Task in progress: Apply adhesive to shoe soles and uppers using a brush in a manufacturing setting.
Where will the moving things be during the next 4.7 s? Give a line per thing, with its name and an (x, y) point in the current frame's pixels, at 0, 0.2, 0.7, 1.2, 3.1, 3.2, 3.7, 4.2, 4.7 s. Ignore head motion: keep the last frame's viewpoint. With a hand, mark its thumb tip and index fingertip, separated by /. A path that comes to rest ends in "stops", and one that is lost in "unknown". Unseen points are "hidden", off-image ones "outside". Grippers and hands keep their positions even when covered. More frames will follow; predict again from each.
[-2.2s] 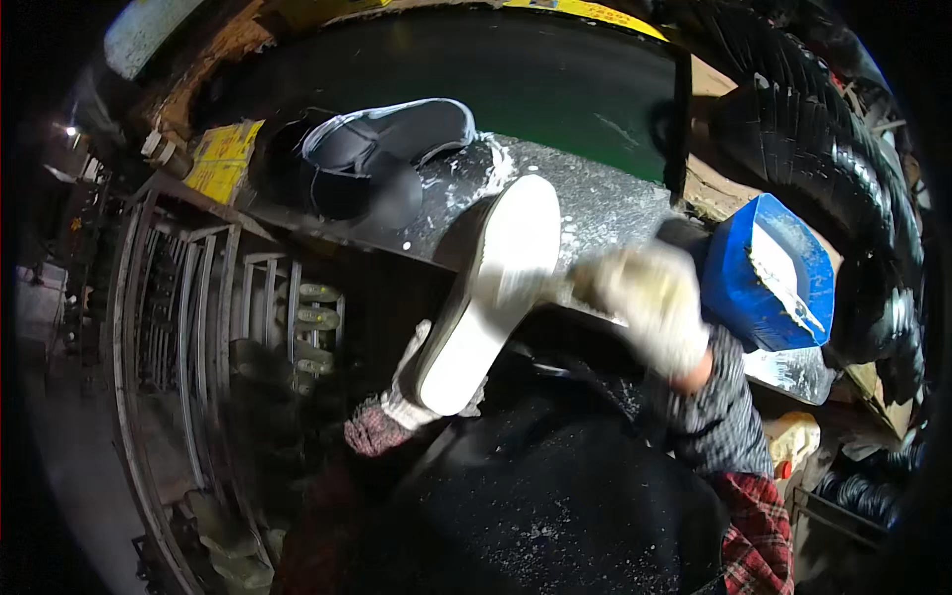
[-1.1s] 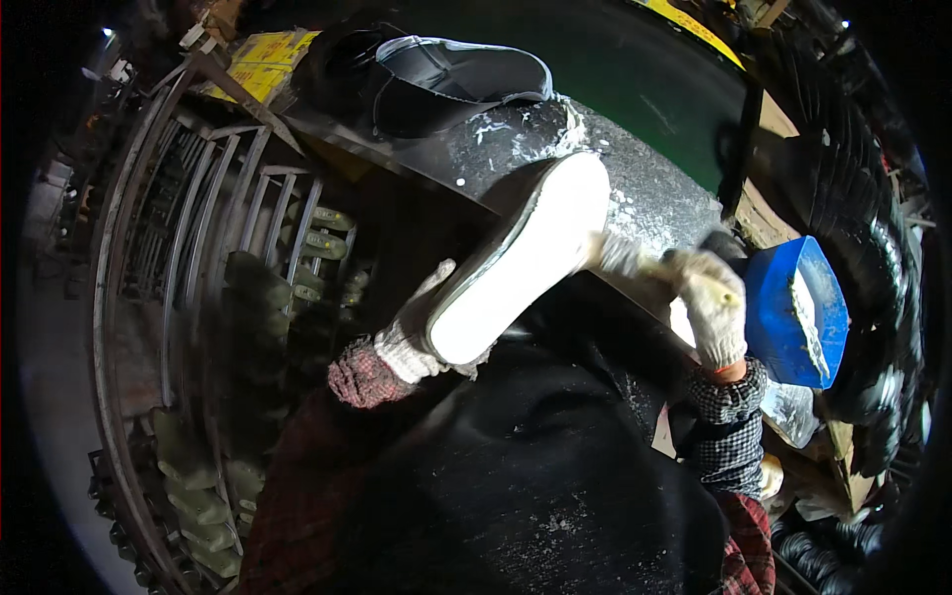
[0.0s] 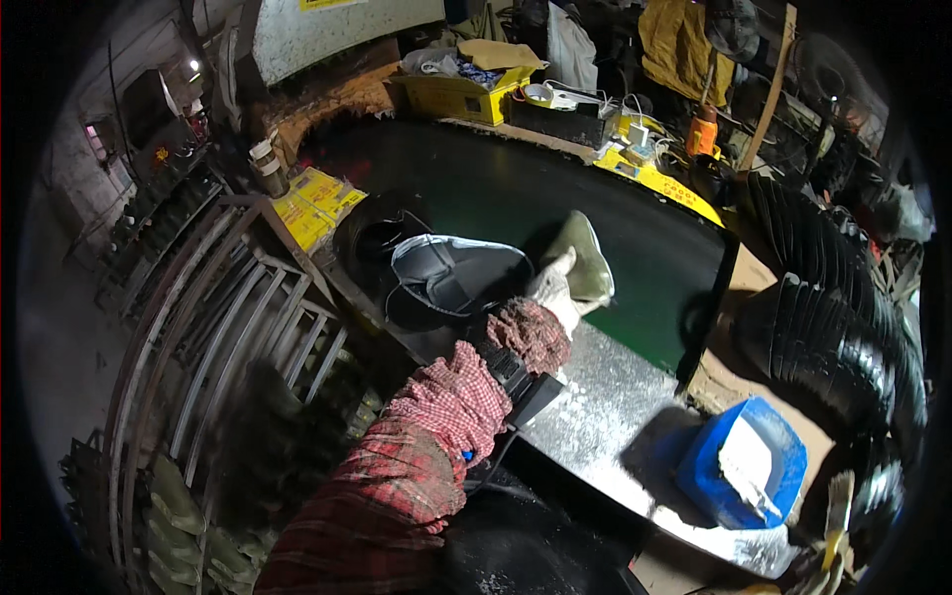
wooden glue brush: (837, 521) (832, 516) (817, 504) (678, 512) (579, 491) (591, 492) (809, 490) (656, 463) (562, 419)
green shoe last with white sole: (580, 262) (517, 195) (341, 151) stops
green shoe last with white sole: hidden hidden hidden hidden (182, 467) (189, 448) (492, 389) (476, 410) (491, 418)
left hand: (574, 246)/(576, 249) (527, 178)/(525, 176) (379, 138)/(396, 145) (389, 273)/(408, 282) (175, 477)/(186, 464) (182, 474)/(196, 457) (431, 417)/(495, 413) (415, 421)/(457, 451) (428, 421)/(475, 446)

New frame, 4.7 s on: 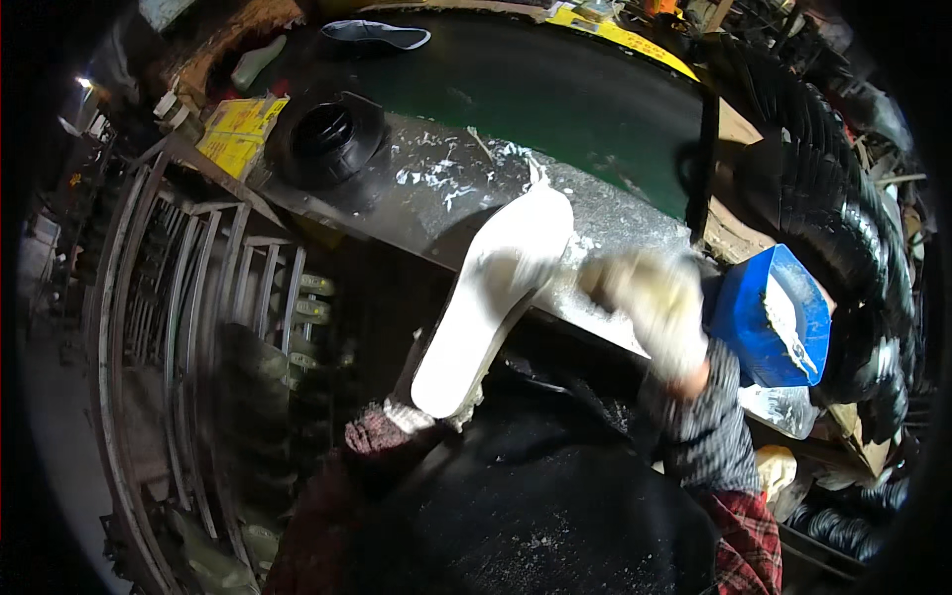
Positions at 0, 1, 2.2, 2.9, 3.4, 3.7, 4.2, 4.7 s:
wooden glue brush: (602, 280) (630, 242) (643, 338) (734, 394) (826, 358) (808, 385) (738, 311) (573, 405)
green shoe last with white sole: (492, 302) (500, 307) (413, 43) stops
black shoe upper: (330, 138) (330, 138) (348, 131) (346, 144) (475, 181) (516, 270) (509, 264) (567, 237)
left hand: (426, 322)/(486, 338) (420, 320)/(478, 331) (331, 129)/(317, 121) (296, 124)/(289, 129) (466, 215)/(467, 235) (515, 303)/(526, 293) (516, 313)/(528, 320) (540, 244)/(543, 267)
right hand: (600, 286)/(596, 271) (666, 253)/(657, 246) (661, 362)/(665, 350) (741, 423)/(751, 403) (835, 354)/(833, 354) (817, 404)/(814, 394) (731, 297)/(724, 285) (617, 428)/(617, 408)

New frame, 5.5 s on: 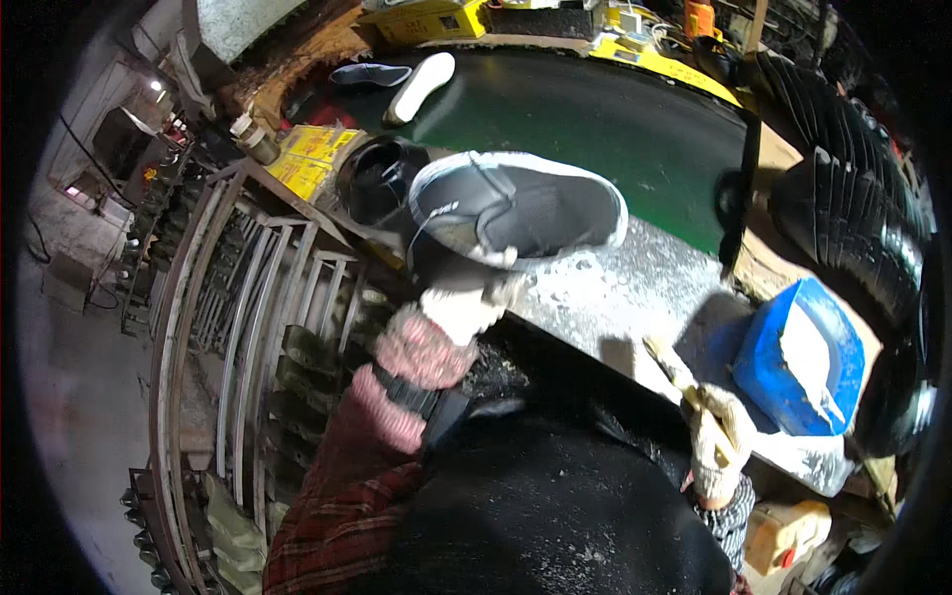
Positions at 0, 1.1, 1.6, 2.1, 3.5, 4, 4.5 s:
wooden glue brush: (687, 387) (547, 402) (619, 408) (850, 376) (526, 388) (595, 353) (615, 259)
black shoe upper: (509, 216) (391, 97) stops
green shoe last with white sole: hidden (216, 514) (228, 432) (545, 329) (523, 342) stops
left hand: (508, 255)/(508, 218) (222, 506)/(212, 519) (247, 428)/(255, 414) (469, 338)/(564, 322) (470, 341)/(521, 349) (461, 351)/(513, 369) (458, 353)/(505, 359)
right hand: (703, 408)/(705, 393) (574, 413)/(576, 397) (652, 423)/(654, 406) (864, 365)/(863, 371) (571, 395)/(561, 387) (636, 363)/(627, 353) (619, 293)/(611, 271)

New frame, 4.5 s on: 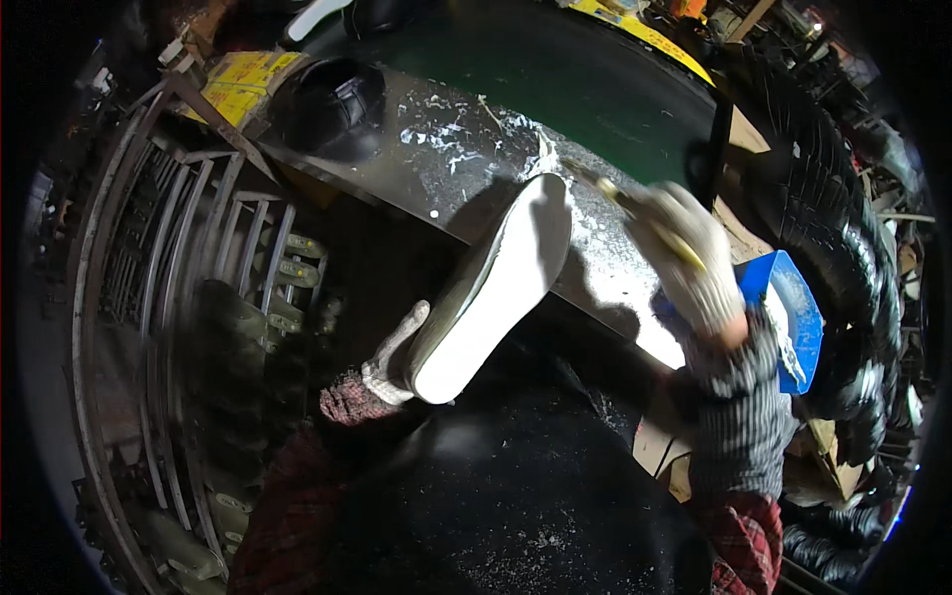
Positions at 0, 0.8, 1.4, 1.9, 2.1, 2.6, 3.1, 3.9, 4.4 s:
wooden glue brush: (632, 208) (670, 361) (825, 353) (796, 390) (731, 264) (684, 185) (710, 330) (634, 364) (648, 352)
green shoe last with white sole: (491, 290) (516, 23) stops
black shoe upper: (332, 109) (332, 109) (436, 192) (497, 274) (547, 272) (527, 246) (583, 224) (544, 197) (507, 27)
left hand: (412, 298)/(467, 306) (335, 59)/(305, 41) (433, 227)/(453, 194) (480, 294)/(497, 254) (527, 287)/(546, 281) (511, 272)/(532, 277) (524, 209)/(533, 235) (489, 233)/(506, 214) (371, 133)/(377, 121)
right hand: (632, 244)/(627, 220) (661, 383)/(672, 363) (828, 345)/(825, 349) (816, 431)/(808, 415) (744, 304)/(748, 274) (699, 219)/(696, 190) (723, 341)/(718, 328) (655, 395)/(652, 376) (664, 362)/(662, 356)

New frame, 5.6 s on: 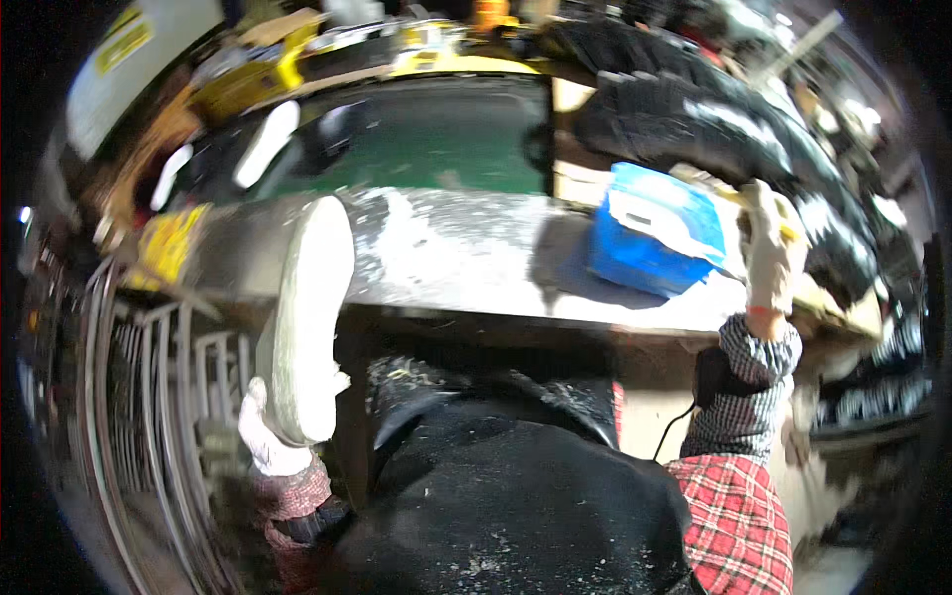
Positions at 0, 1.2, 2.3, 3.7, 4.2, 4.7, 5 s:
wooden glue brush: (736, 198) (456, 230) (524, 223) (360, 315) (702, 251) (851, 171) (809, 178)
green shoe last with white sole: (308, 320) (413, 322) (412, 332) (372, 276) (371, 115) stops
left hand: (252, 373)/(301, 342) (359, 358)/(417, 358) (360, 359)/(415, 359) (317, 317)/(340, 306) (351, 176)/(362, 173) (520, 126)/(520, 135) (583, 124)/(583, 127)
right hand: (756, 189)/(747, 198) (481, 232)/(475, 236) (543, 231)/(534, 225) (410, 358)/(384, 334) (713, 299)/(724, 262) (818, 149)/(830, 156) (789, 151)/(800, 159)

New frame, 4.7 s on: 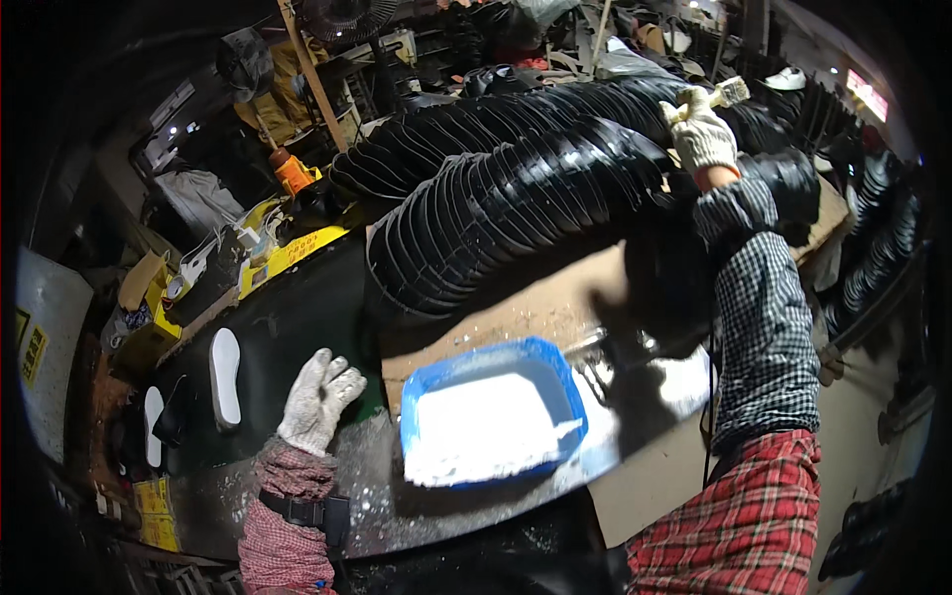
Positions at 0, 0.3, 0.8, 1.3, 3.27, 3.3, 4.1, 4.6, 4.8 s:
wooden glue brush: (711, 100) (669, 137) (523, 139) (621, 144) outside outside (323, 494) (425, 521) (409, 525)
nested stack of black shoe uppers: (513, 201) (489, 215) (411, 282) (417, 299) (230, 502) stops
black shoe upper: hidden hidden hidden hidden (240, 561) (242, 568) outside (183, 462) (183, 462)
left hand: (311, 360)/(325, 356) (367, 310)/(375, 305) (273, 348)/(303, 331) (321, 435)/(309, 406) (296, 565)/(300, 550) (292, 564)/(298, 549) (279, 581)/(280, 564) (256, 457)/(251, 437) (225, 532)/(214, 517)
right hand: (656, 108)/(675, 101) (629, 127)/(648, 123) (506, 145)/(522, 142) (604, 179)/(598, 143) outside/(242, 593) outside (361, 512)/(350, 493) (446, 523)/(441, 511) (429, 524)/(425, 516)

